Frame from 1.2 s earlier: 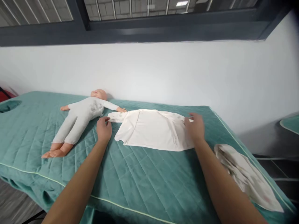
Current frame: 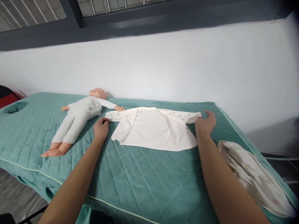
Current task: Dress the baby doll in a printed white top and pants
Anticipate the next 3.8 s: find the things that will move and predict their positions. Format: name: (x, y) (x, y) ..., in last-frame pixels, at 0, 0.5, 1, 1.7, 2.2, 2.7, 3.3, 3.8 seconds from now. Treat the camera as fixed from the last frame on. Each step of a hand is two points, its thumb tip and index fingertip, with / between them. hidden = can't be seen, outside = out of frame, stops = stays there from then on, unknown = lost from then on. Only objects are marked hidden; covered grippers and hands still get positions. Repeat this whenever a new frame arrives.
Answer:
left hand: (106, 122)/(109, 120) (108, 122)/(110, 121) (108, 122)/(111, 120) (108, 122)/(111, 121) (109, 122)/(111, 121) (110, 120)/(113, 118) (133, 116)/(134, 115) (125, 112)/(126, 110)
right hand: (200, 117)/(203, 110) (180, 117)/(178, 113) (173, 115)/(174, 114) (165, 120)/(168, 118) (174, 116)/(169, 114) (174, 116)/(170, 113) (172, 116)/(170, 114) (171, 117)/(172, 111)

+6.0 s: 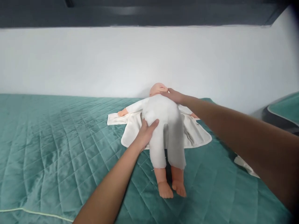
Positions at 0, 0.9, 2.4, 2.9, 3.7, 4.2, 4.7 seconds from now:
baby doll: (163, 118) (162, 120) (176, 121) (174, 121) (159, 121) (157, 122) (156, 122)
printed white baby top: (164, 129) (163, 130) (156, 129) (158, 127) (181, 130) (187, 130) (175, 128)
left hand: (158, 118)/(153, 112) (138, 121)/(136, 117) (131, 113)/(129, 113) (136, 116)/(134, 118) (152, 100)/(152, 102) (157, 137)/(154, 127) (139, 129)/(130, 125)
right hand: (159, 93)/(163, 91) (132, 111)/(131, 107) (151, 103)/(152, 99) (187, 108)/(187, 111) (168, 116)/(168, 114) (168, 114)/(169, 114) (168, 113)/(169, 114)

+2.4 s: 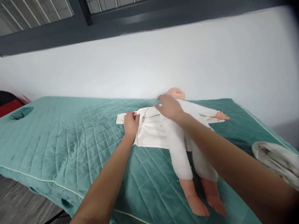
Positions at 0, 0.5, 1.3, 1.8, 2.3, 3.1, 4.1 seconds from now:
baby doll: (182, 123) (186, 124) (168, 123) (167, 125) (166, 124) (168, 125) (170, 124)
printed white baby top: (161, 131) (162, 129) (185, 133) (188, 133) (180, 130) (188, 131) (185, 132)
left hand: (138, 114)/(136, 113) (141, 117)/(141, 119) (156, 101)/(156, 104) (158, 137)/(155, 128) (143, 129)/(136, 125) (162, 135)/(163, 134) (191, 112)/(192, 110)
right hand: (157, 104)/(158, 100) (197, 110)/(197, 113) (172, 118)/(174, 116) (174, 116)/(176, 116) (174, 115)/(176, 116) (175, 114)/(176, 116) (174, 122)/(169, 119)

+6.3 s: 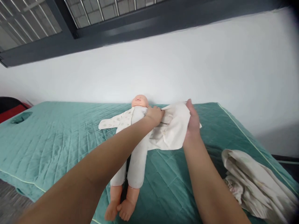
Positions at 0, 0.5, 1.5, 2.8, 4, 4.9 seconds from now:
printed white baby top: (161, 129) (146, 127) (137, 124) (137, 127) (138, 128) (133, 129)
right hand: (188, 98)/(179, 104) (143, 119)/(145, 114) (138, 129)/(133, 124) (152, 146)/(156, 141) (163, 155)/(165, 147) (144, 154)/(138, 153)

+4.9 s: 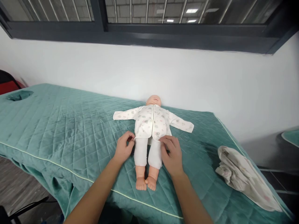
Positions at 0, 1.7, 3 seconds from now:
baby doll: (151, 127) (157, 121) (156, 122)
printed white baby top: (152, 122) (157, 117) (157, 119)
left hand: (133, 138)/(135, 139) (147, 111)/(150, 112) (130, 112)/(131, 113)
right hand: (164, 143)/(159, 141) (173, 116)/(168, 115) (180, 120)/(178, 118)

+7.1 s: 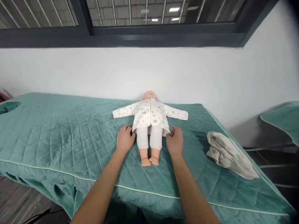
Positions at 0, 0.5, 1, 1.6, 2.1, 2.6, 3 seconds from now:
printed white baby pants: (229, 154) (229, 154) (229, 154) (229, 154) (226, 152) (218, 163) (200, 187)
left hand: (132, 131)/(133, 131) (140, 123)/(141, 120) (127, 117)/(129, 123) (123, 123)/(118, 124) (123, 128)/(119, 126) (134, 148)/(136, 148) (185, 219)/(180, 166)
right hand: (170, 134)/(170, 127) (163, 128)/(161, 124) (168, 121)/(170, 126) (183, 133)/(183, 134) (219, 161)/(218, 153) unknown

